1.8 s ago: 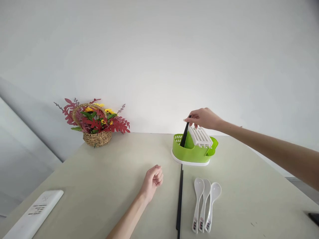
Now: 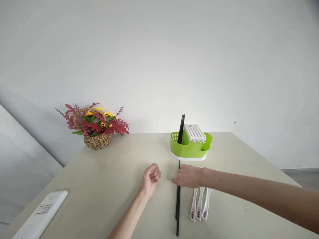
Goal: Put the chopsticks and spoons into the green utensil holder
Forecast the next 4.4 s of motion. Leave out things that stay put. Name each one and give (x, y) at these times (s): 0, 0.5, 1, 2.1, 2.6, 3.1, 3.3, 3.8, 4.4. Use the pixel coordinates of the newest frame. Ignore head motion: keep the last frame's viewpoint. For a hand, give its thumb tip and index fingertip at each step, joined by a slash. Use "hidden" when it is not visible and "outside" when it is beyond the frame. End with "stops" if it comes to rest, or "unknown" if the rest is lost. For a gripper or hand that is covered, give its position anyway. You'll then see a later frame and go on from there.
black chopsticks: (178, 197) (178, 197) (178, 196) (163, 163) (167, 159) (168, 162) (167, 165) (174, 167) (175, 169)
left hand: (158, 165)/(151, 173) (158, 165)/(151, 173) (160, 166)/(153, 173) (164, 165)/(170, 171) (165, 167)/(171, 172) (165, 169)/(170, 176) (165, 169)/(169, 178) (168, 174)/(173, 180) (173, 177)/(178, 184)
right hand: (187, 180)/(180, 181) (183, 180)/(179, 182) (183, 178)/(183, 181) (173, 147)/(165, 141) (162, 141)/(156, 139) (160, 143)/(155, 151) (159, 148)/(152, 149) (158, 137)/(155, 150) (142, 141)/(150, 160)

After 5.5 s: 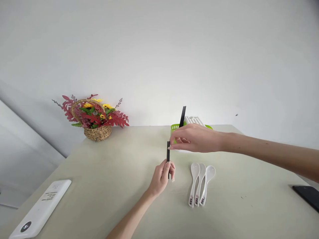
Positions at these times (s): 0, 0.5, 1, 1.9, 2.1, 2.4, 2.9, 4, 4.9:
black chopsticks: (168, 157) (171, 157) (185, 101) (179, 125) (177, 123) stops
white spoon: (193, 183) (193, 183) (193, 183) (193, 183) (193, 183) (193, 183) (193, 183) (187, 183) (172, 164)
left hand: (169, 162)/(174, 170) (171, 164)/(175, 172) (172, 164)/(169, 160) (173, 168)/(174, 168) (173, 167)/(174, 167) (174, 167)/(175, 168) (175, 168)/(175, 168) (174, 168)/(175, 169) (174, 165)/(176, 170)
right hand: (170, 149)/(175, 149) (169, 150)/(175, 153) (195, 80)/(199, 86) (177, 114)/(180, 117) (178, 110)/(179, 112) (180, 125)/(183, 129) (202, 163)/(197, 160) (197, 168)/(191, 171) (172, 163)/(171, 158)

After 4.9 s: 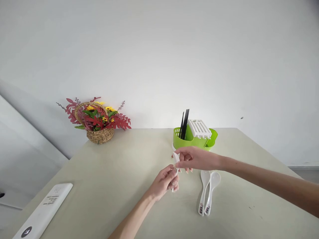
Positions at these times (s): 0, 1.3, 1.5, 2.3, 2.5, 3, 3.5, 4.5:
white spoon: (176, 170) (179, 127) (177, 128) (175, 131) stops
left hand: (177, 171)/(179, 175) (156, 159)/(158, 161) (156, 158)/(159, 161) (157, 158)/(158, 161) (157, 158)/(158, 162) (157, 158)/(159, 161) (158, 157)/(159, 159) (158, 156)/(158, 156)
right hand: (175, 169)/(174, 163) (174, 129)/(182, 130) (174, 131)/(181, 132) (172, 134)/(180, 135) (173, 128)/(175, 126) (192, 162)/(189, 163) (219, 165)/(217, 168) (216, 173)/(213, 171)

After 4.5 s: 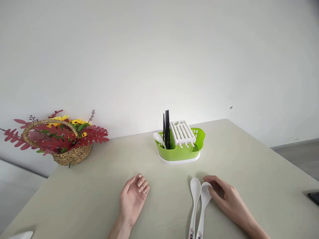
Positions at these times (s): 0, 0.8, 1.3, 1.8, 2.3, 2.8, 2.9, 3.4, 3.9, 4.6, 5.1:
white spoon: (203, 209) (216, 207) (222, 206) (225, 207) (221, 204) (223, 197) (220, 193) (176, 143) (166, 140) (163, 147) (158, 145)
right hand: (208, 186)/(204, 183) (213, 184)/(210, 181) (221, 179)/(216, 179) (223, 178)/(217, 178) (218, 177)/(213, 171) (215, 170)/(211, 166) (212, 164)/(209, 161) (179, 126)/(178, 122) (171, 131)/(165, 131) (161, 149)/(157, 150) (161, 154)/(157, 154)

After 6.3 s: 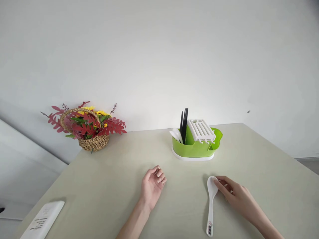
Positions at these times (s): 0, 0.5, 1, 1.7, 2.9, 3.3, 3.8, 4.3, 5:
white spoon: (211, 202) (215, 203) (213, 138) (189, 139) (229, 135) stops
green utensil holder: (196, 143) (196, 143) (196, 143) (196, 143) (194, 144) (204, 140) (222, 136) (227, 136) (228, 135)
right hand: (215, 180)/(214, 183) (214, 179)/(212, 182) (231, 138)/(231, 133) (195, 140)/(191, 139) (190, 146)/(195, 129) (204, 141)/(209, 125) (225, 137)/(231, 123) (230, 138)/(236, 123) (189, 178)/(183, 163)

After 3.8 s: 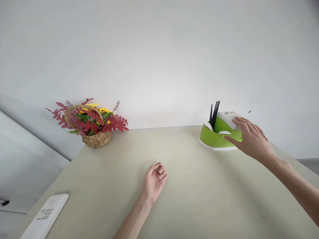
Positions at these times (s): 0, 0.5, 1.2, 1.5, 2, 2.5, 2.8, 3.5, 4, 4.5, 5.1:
green utensil holder: (223, 135) (228, 135) stops
left hand: (160, 165)/(160, 167) (160, 165)/(159, 166) (160, 164)/(160, 165) (161, 163)/(161, 165) (157, 160)/(158, 161) (156, 158)/(158, 160) (160, 159)/(161, 161) (178, 174)/(177, 178) (178, 175)/(178, 180) stops
right hand: (226, 134)/(232, 121) (230, 136)/(237, 121) (190, 174)/(184, 159) (178, 174)/(173, 161) (178, 174)/(172, 159) (178, 173)/(172, 158) (178, 173)/(172, 158) (184, 168)/(177, 165) (185, 167)/(180, 167) (184, 170)/(179, 170) (185, 170)/(179, 170)

